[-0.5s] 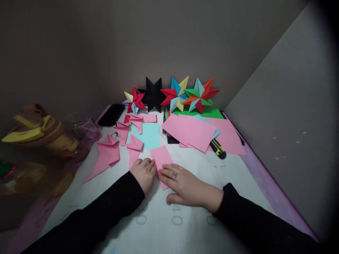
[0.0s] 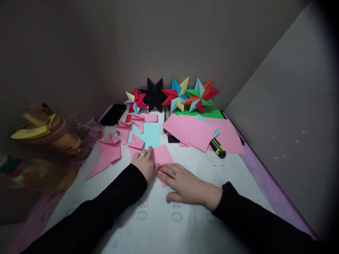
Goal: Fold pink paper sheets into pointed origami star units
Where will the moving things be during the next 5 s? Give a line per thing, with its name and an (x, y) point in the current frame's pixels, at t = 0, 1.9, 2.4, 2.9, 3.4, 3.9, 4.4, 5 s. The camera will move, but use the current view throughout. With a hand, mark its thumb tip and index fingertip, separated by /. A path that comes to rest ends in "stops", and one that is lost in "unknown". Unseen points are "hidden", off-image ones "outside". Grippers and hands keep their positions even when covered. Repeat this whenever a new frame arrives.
right hand: (165, 203)/(157, 175) (169, 181)/(168, 157) (169, 181)/(168, 158) (176, 173)/(171, 156) (171, 186)/(161, 166) (168, 198)/(160, 173) (179, 209)/(166, 190) (179, 198)/(168, 184)

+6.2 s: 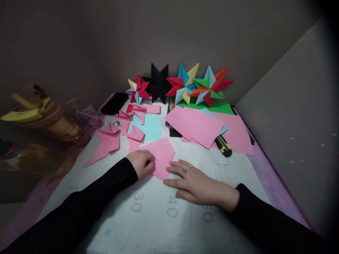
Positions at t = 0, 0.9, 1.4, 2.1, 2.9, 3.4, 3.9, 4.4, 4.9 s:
left hand: (153, 162)/(152, 166) (153, 163)/(152, 166) (152, 163)/(152, 166) (152, 163)/(152, 166) (152, 163)/(152, 166) (152, 163)/(152, 166) (169, 223)/(168, 183) (144, 184)/(147, 171) (161, 196)/(164, 180)
right hand: (176, 195)/(165, 183) (178, 193)/(166, 178) (177, 196)/(165, 184) (170, 202)/(159, 176) (169, 203)/(160, 180) (171, 197)/(162, 187) (170, 209)/(163, 190) (170, 203)/(162, 189) (172, 187)/(166, 179)

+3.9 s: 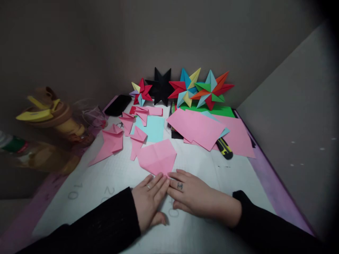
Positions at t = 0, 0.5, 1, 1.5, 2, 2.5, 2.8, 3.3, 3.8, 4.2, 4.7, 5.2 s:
pink origami sheet with creases: (158, 158) (158, 158) (158, 158) (158, 158) (158, 158) (157, 156) (158, 157) (158, 157) (158, 159) (156, 158) (159, 160) (168, 160)
left hand: (170, 223)/(170, 183) (147, 184)/(150, 171) (162, 197)/(166, 180) (160, 197)/(160, 176) (153, 188)/(143, 169) (165, 202)/(165, 170) (164, 201)/(167, 172) (168, 205)/(165, 168) (145, 193)/(140, 173) (145, 179)/(149, 171) (156, 172)/(154, 167) (160, 162)/(157, 151)
right hand: (172, 209)/(165, 190) (172, 203)/(164, 189) (174, 188)/(168, 180) (174, 193)/(166, 181) (174, 193)/(165, 180) (170, 199)/(161, 177) (176, 176)/(169, 166) (174, 179)/(170, 166) (180, 181)/(172, 172) (177, 180)/(169, 165) (179, 178)/(171, 162) (185, 163)/(184, 162)

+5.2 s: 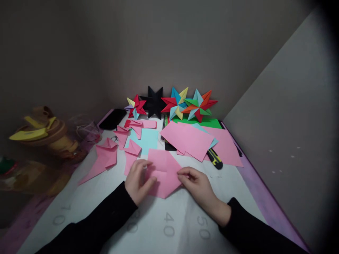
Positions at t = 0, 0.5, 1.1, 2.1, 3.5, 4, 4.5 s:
pink origami sheet with creases: (163, 174) (161, 180) (164, 185) (163, 169) (164, 169) (171, 170) (169, 165)
left hand: (155, 176)/(151, 165) (153, 174)/(153, 175) (149, 182)/(156, 176) (154, 180)/(153, 177) (154, 179)/(154, 181) (165, 181)/(162, 167) (162, 161)/(161, 165)
right hand: (179, 176)/(177, 175) (181, 174)/(183, 178) (187, 179)/(183, 176) (188, 176)/(191, 178) (188, 172)/(186, 174) (192, 170)/(193, 176) (182, 162)/(179, 162)

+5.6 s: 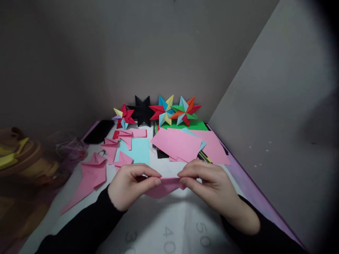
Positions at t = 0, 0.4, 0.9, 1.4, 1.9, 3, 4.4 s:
pink origami sheet with creases: (167, 186) (168, 182) (164, 174) (173, 187) (167, 187) (166, 197) (172, 178)
left hand: (160, 179)/(162, 179) (162, 179)/(165, 183) (152, 169)/(154, 176) (161, 183)/(163, 189) (161, 172)/(157, 183) (158, 171)/(155, 179) (161, 174)/(163, 182)
right hand: (182, 177)/(177, 181) (176, 178)/(172, 180) (187, 160)/(184, 165) (182, 159)/(183, 166) (171, 171)/(177, 180) (166, 181)/(164, 184) (170, 171)/(171, 172)

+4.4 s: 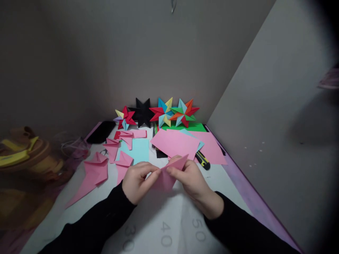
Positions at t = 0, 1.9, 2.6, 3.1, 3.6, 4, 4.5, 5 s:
pink origami sheet with creases: (168, 174) hidden (162, 179) (164, 184) (152, 172) (160, 178) (148, 177) (146, 179)
right hand: (166, 168)/(168, 169) (161, 174)/(162, 179) (167, 173)/(166, 175) (168, 177)/(168, 177) (167, 189)/(153, 186) (162, 195)/(155, 199) (164, 190)/(155, 190) (161, 188)/(156, 190)

